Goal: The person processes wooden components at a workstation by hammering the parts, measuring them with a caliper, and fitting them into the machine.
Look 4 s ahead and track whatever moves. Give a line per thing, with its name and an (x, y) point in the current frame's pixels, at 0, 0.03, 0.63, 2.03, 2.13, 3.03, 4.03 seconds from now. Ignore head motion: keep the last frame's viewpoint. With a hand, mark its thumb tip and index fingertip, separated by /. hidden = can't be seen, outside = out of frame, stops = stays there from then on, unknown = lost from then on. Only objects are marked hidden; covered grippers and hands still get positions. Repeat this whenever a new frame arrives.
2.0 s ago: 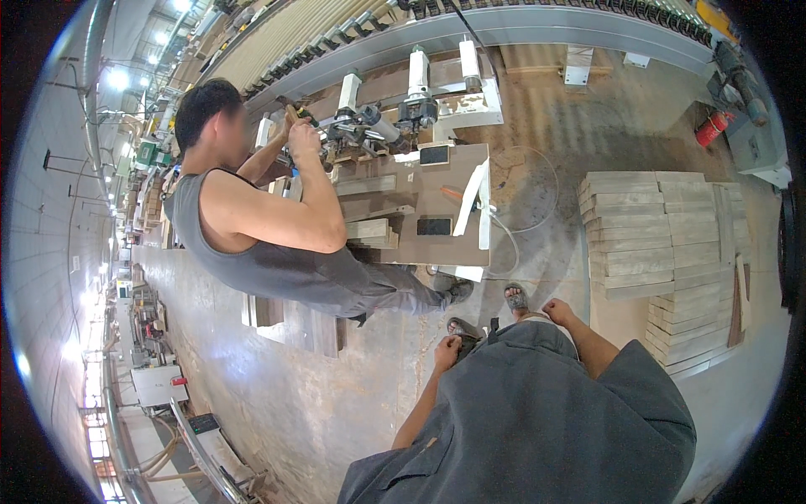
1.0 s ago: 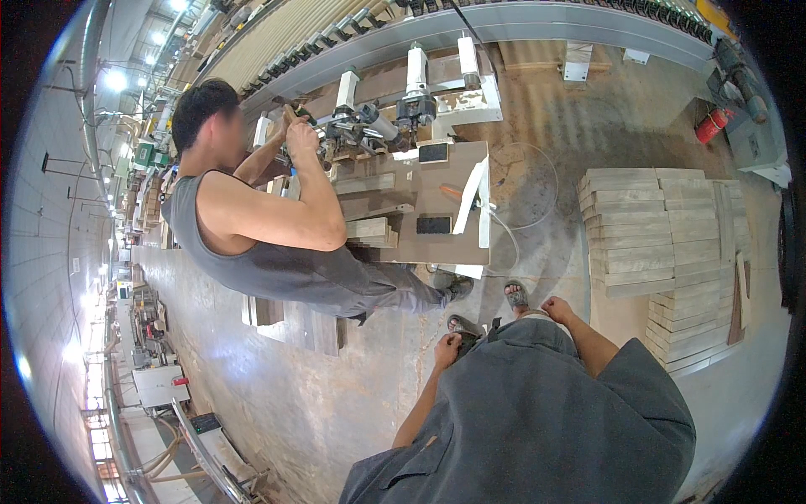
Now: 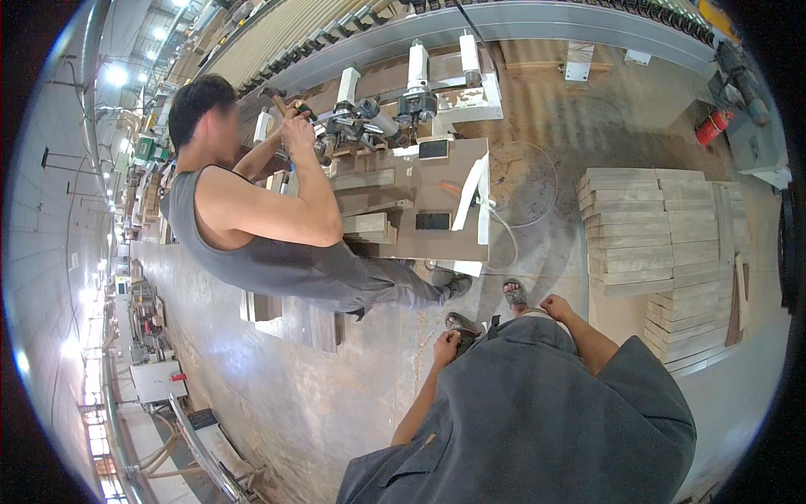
wooden-handled hammer: (285, 108) (285, 108) (292, 112) (345, 202) (328, 213) stops

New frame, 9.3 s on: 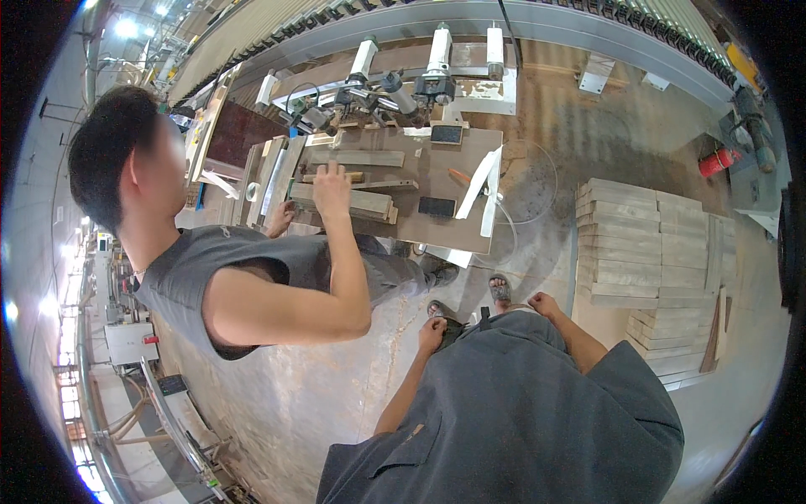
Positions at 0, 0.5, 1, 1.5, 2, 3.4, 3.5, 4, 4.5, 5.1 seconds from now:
grey wooden slat: (358, 157) (360, 159) (373, 147) (385, 133) (386, 133) (389, 133) (388, 133) (386, 132) (384, 135) (393, 132)
left hand: (445, 321)/(442, 320) (444, 322)/(442, 321) (445, 322)/(442, 321) (445, 321)/(442, 320) (444, 320)/(441, 320) (444, 328)/(441, 327) (444, 330)/(441, 330) (436, 329)/(434, 328) (427, 347)/(427, 347) (422, 340)/(422, 342)
right hand: (528, 301)/(533, 300) (528, 300)/(533, 300) (528, 299)/(532, 299) (529, 299)/(533, 299) (528, 300)/(532, 299) (527, 302)/(532, 300) (528, 302)/(533, 301) (528, 303)/(534, 306) (516, 317)/(521, 316) (511, 331)/(516, 329)

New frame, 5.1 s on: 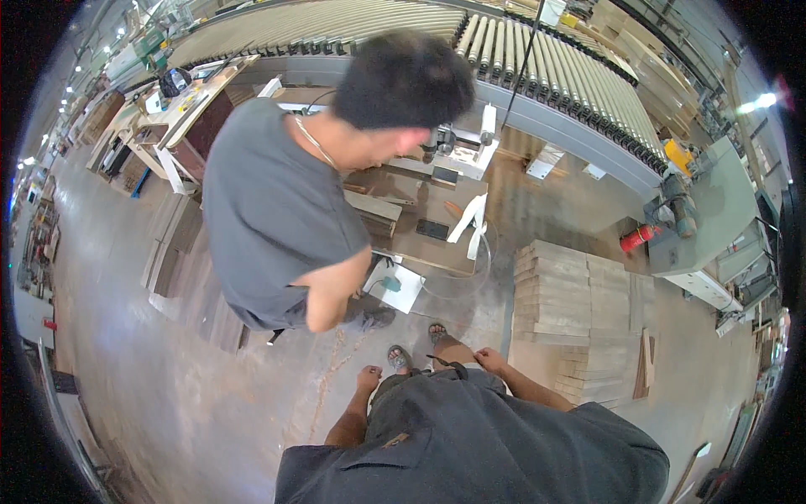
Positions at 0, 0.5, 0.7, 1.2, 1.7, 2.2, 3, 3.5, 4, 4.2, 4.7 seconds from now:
right hand: (474, 355)/(476, 356) (462, 359)/(465, 354) (460, 366)/(462, 364) (469, 358)/(472, 358) (469, 365)/(471, 366) stops

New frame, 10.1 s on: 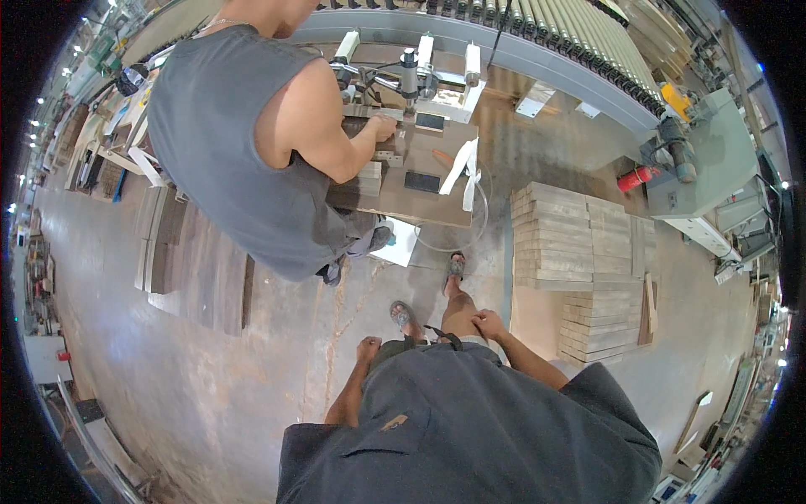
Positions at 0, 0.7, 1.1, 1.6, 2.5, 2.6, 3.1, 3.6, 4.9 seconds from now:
grey wooden slat: (377, 112) (378, 106) (370, 104) (367, 107) (363, 108) (361, 110) (361, 109) (374, 109) (361, 126)
left hand: (380, 338)/(377, 339) (379, 337)/(375, 338) (382, 329)/(378, 329) (394, 305)/(390, 307) (407, 304)/(403, 306) (407, 302)/(403, 305) (407, 295)/(405, 300) stops
right hand: (472, 318)/(474, 318) (472, 305)/(477, 304) (469, 293)/(471, 293) (482, 285)/(481, 286) (480, 286)/(482, 287) (478, 282)/(479, 281) (480, 280)/(482, 279) stops

